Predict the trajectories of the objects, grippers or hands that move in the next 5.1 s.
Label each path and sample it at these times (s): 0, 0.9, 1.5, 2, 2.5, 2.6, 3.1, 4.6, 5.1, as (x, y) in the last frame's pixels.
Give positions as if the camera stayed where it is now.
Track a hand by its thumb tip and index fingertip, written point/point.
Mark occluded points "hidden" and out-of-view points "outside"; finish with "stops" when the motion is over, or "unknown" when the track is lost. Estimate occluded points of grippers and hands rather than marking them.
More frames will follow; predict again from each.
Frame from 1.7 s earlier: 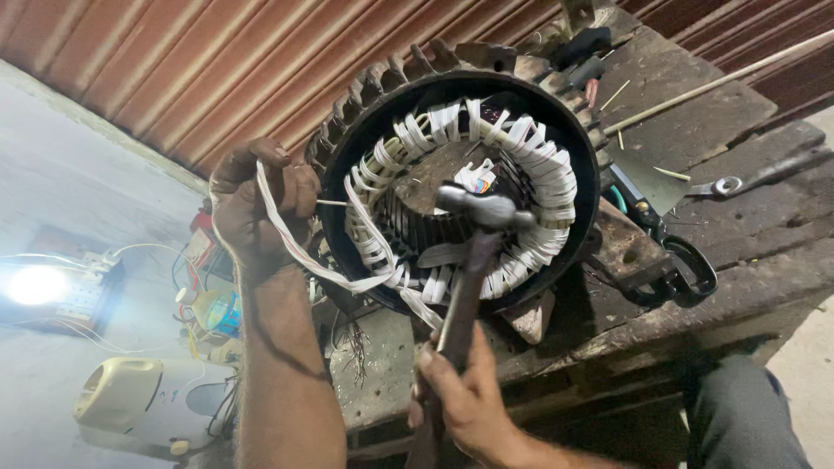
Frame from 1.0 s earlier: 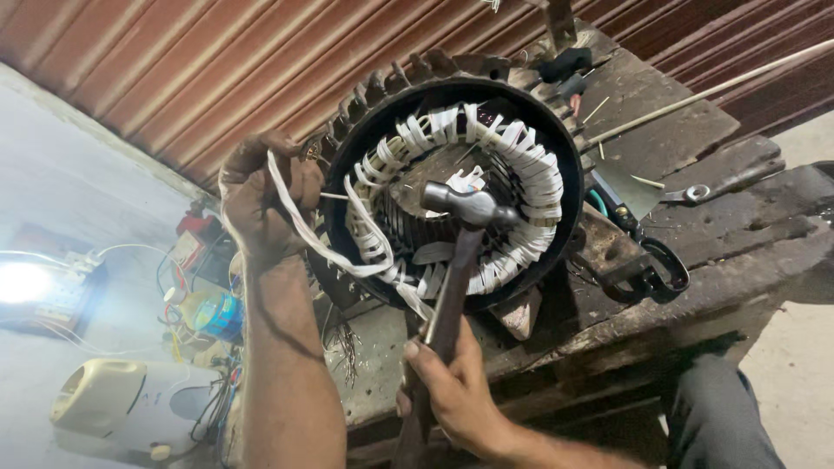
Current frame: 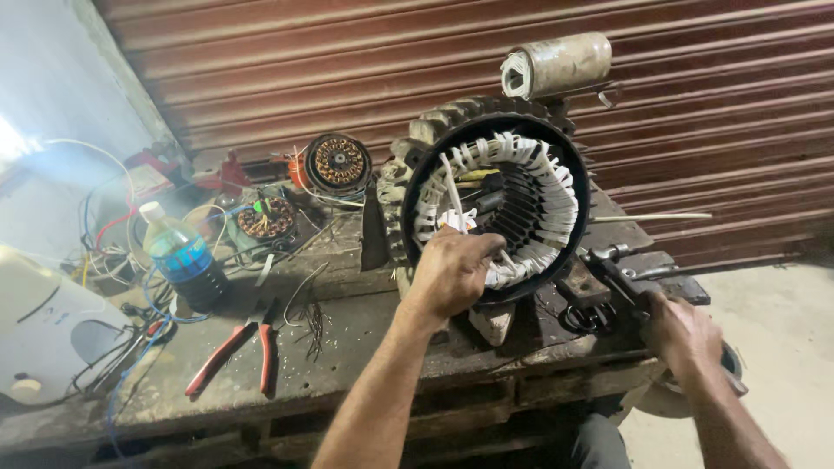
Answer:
ball-peen hammer with dark handle: (654, 317) (661, 319) (666, 320) (666, 320) (666, 320) (666, 320) (666, 320) (666, 320) (682, 314)
white binding tape: (459, 215) (451, 205) (443, 245) (458, 247) (508, 215) (524, 194) (535, 214) (547, 215) (507, 230)
left hand: (488, 253)/(502, 242) (472, 249)/(482, 232) (431, 226)/(443, 224) (438, 228)/(447, 222) (462, 211)/(468, 203) (487, 209)/(479, 191) (478, 177)/(425, 136) (492, 252)/(518, 246) (487, 245)/(513, 230)
right hand: (652, 308)/(654, 310) (425, 119)/(431, 87) (475, 172)/(478, 170) (486, 186)/(484, 190) (520, 241)/(528, 250) (553, 214)/(545, 225) (569, 243)/(552, 259) (621, 251)/(609, 252) (642, 281)/(651, 260)

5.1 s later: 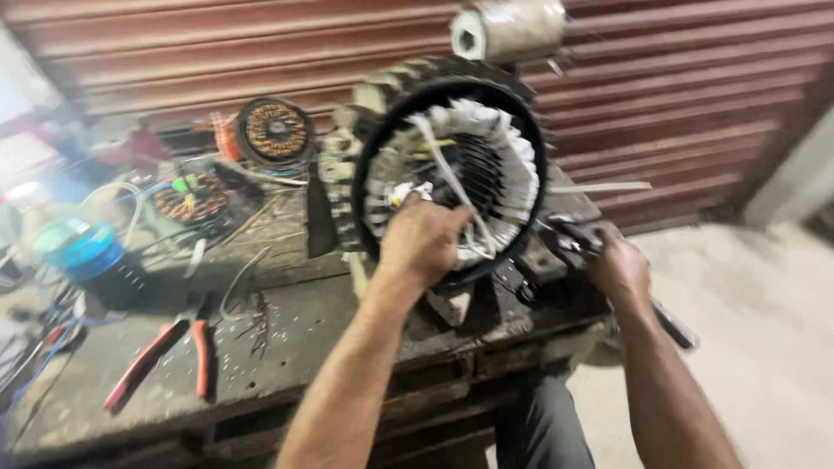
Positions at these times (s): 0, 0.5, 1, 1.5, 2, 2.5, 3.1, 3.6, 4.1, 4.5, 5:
ball-peen hammer with dark handle: (625, 280) (510, 220) (493, 192) (529, 233) (445, 281) (401, 258) (422, 265) (423, 265) (397, 278) (562, 316) (599, 279)
white binding tape: (467, 208) (475, 233) (464, 215) (478, 199) (441, 147) (393, 158) (387, 158) (382, 161) (383, 159) (431, 187) (426, 196)
left hand: (447, 226)/(473, 209) (450, 232)/(469, 202) (448, 230)/(466, 208) (457, 227)/(483, 207) (416, 53)/(439, 46) (396, 44)/(410, 40) (384, 48)/(395, 49) (383, 56)/(395, 51) (376, 53)/(388, 42) (404, 120)/(428, 122) (449, 232)/(466, 225)
right hand: (591, 251)/(599, 230) (480, 206)/(473, 174) (457, 177)/(447, 143) (514, 210)/(505, 205) (484, 240)/(462, 246) (435, 213)/(422, 226) (449, 208)/(436, 222) (428, 215)/(418, 232) (425, 218)/(415, 231) (559, 288)/(565, 286) (581, 237)/(586, 231)

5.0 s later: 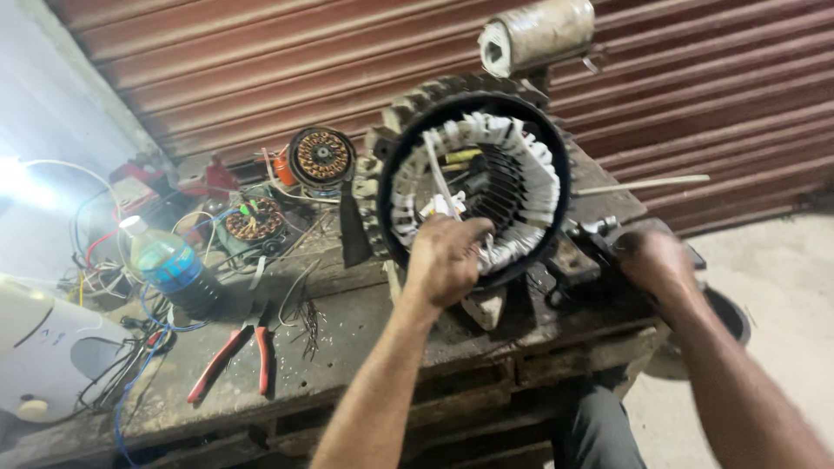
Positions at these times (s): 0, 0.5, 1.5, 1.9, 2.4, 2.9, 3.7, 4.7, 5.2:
white binding tape: (450, 202) (436, 188) (424, 247) (427, 241) (421, 241) (442, 191) (518, 191) (471, 238) (537, 193)
left hand: (472, 234)/(489, 227) (462, 253)/(469, 227) (401, 222)/(412, 218) (409, 220)/(419, 214) (407, 221)/(417, 213) (436, 225)/(445, 218) (443, 128)/(442, 62) (440, 160)/(431, 129) (439, 152)/(431, 139)
right hand: (620, 236)/(627, 231) (343, 204)/(336, 139) (460, 159)/(465, 155) (448, 157)/(452, 152) (448, 160)/(446, 165) (461, 171)/(462, 166) (540, 212)/(536, 230) (511, 289)/(510, 309) (600, 227)/(583, 261)

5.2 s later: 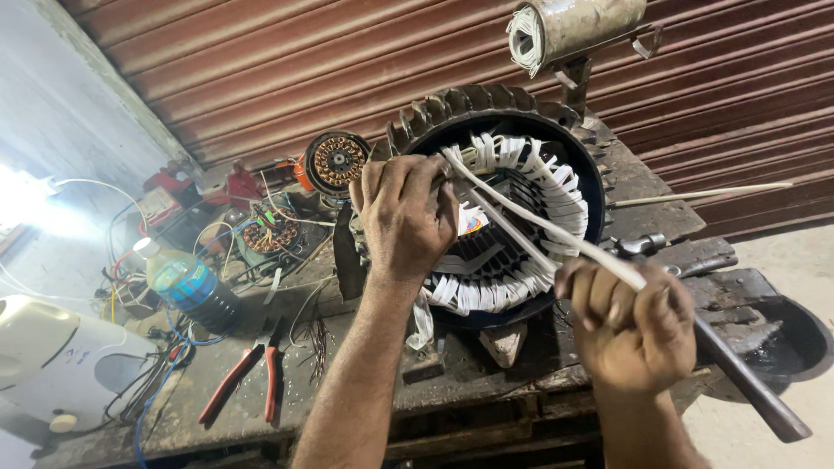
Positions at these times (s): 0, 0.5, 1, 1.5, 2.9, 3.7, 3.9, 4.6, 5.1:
ball-peen hammer with dark handle: (710, 339) (710, 339) (710, 339) (716, 329) (514, 234) (461, 332) (432, 312) (427, 320) (440, 320)
white binding tape: (567, 238) (537, 277) (553, 268) (535, 253) (516, 246) (552, 182) (527, 204) (519, 199) (514, 199)
left hand: (447, 180)/(437, 165) (433, 187)/(427, 145) (465, 223)/(482, 208) (476, 263)/(513, 261) (480, 268)/(493, 241) (438, 76)/(461, 73) (437, 81)/(459, 78) (427, 68)/(451, 71) (427, 69)/(453, 71)
right hand: (650, 294)/(625, 332) (591, 333)/(587, 365) (612, 306)/(602, 337) (666, 305)/(690, 286) (512, 233)/(501, 188) (489, 287)/(468, 293) (460, 259)/(446, 273) (451, 257)/(432, 280) (473, 259)/(456, 275)

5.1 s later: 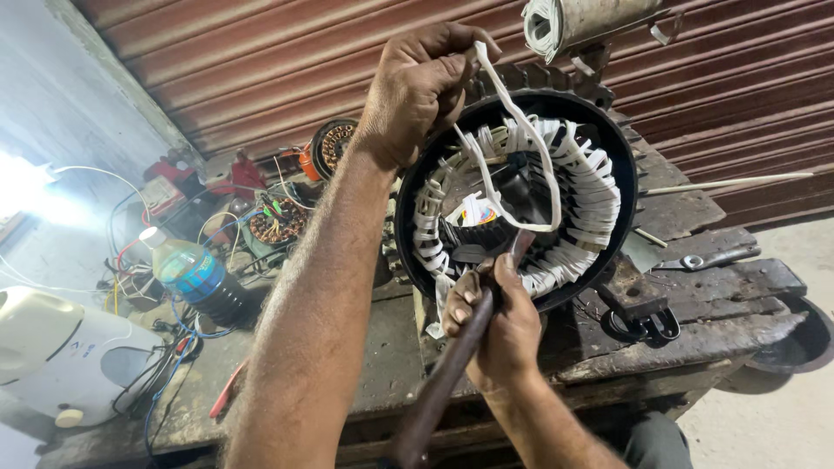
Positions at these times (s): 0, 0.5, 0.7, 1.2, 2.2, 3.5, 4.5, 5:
ball-peen hammer with dark handle: (478, 313) (475, 315) (461, 303) (748, 377) (760, 325) stops
white binding tape: (551, 189) (552, 189) (551, 190) (539, 191) (477, 254) (514, 227) (587, 255) (609, 250)
left hand: (465, 53)/(492, 55) (461, 53)/(487, 53) (457, 54)/(481, 53) (470, 59)/(487, 59) (413, 263)/(428, 254) (508, 298)/(552, 266) (474, 161)/(477, 135) (464, 162)/(493, 131)
right hand: (504, 251)/(486, 268) (490, 243)/(472, 262) (488, 251)/(468, 274) (714, 342)/(744, 324) (490, 168)/(498, 161) (545, 184)/(553, 191) (649, 328)/(622, 337) (674, 317)/(647, 331)

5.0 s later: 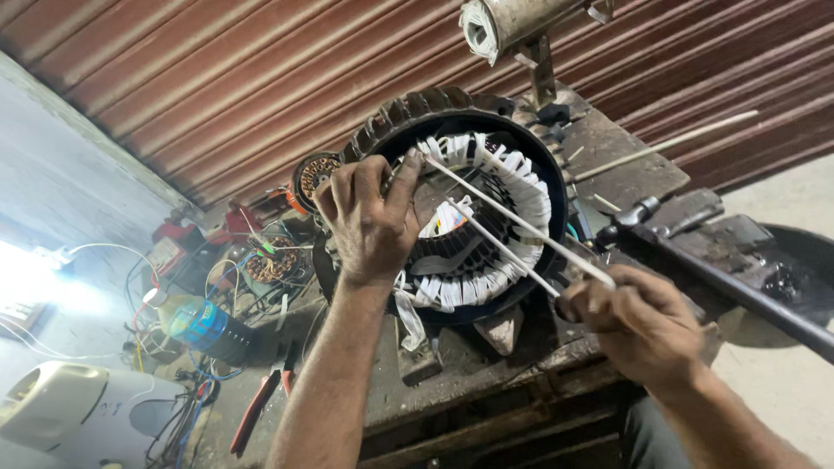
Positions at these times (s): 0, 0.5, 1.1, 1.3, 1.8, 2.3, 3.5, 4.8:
ball-peen hammer with dark handle: (723, 284) (733, 282) (743, 280) (740, 276) (504, 220) (429, 211) (588, 311) (553, 107)
white binding tape: (547, 244) (500, 85) (569, 183) (560, 183) (536, 242) (532, 243) (519, 157) (500, 99)
left hand: (398, 187)/(412, 155) (432, 221)/(446, 205) (466, 251)/(482, 230) (469, 252)/(494, 236) (480, 254)/(492, 241) (485, 260)/(490, 246) (433, 86)/(447, 88) (406, 48)/(425, 56)
right hand: (617, 299)/(597, 316) (554, 175)/(533, 93) (667, 242)/(686, 225) (686, 240)/(691, 224) (520, 196)/(511, 163) (456, 175)/(442, 135) (545, 306)/(537, 280) (495, 176)/(509, 153)

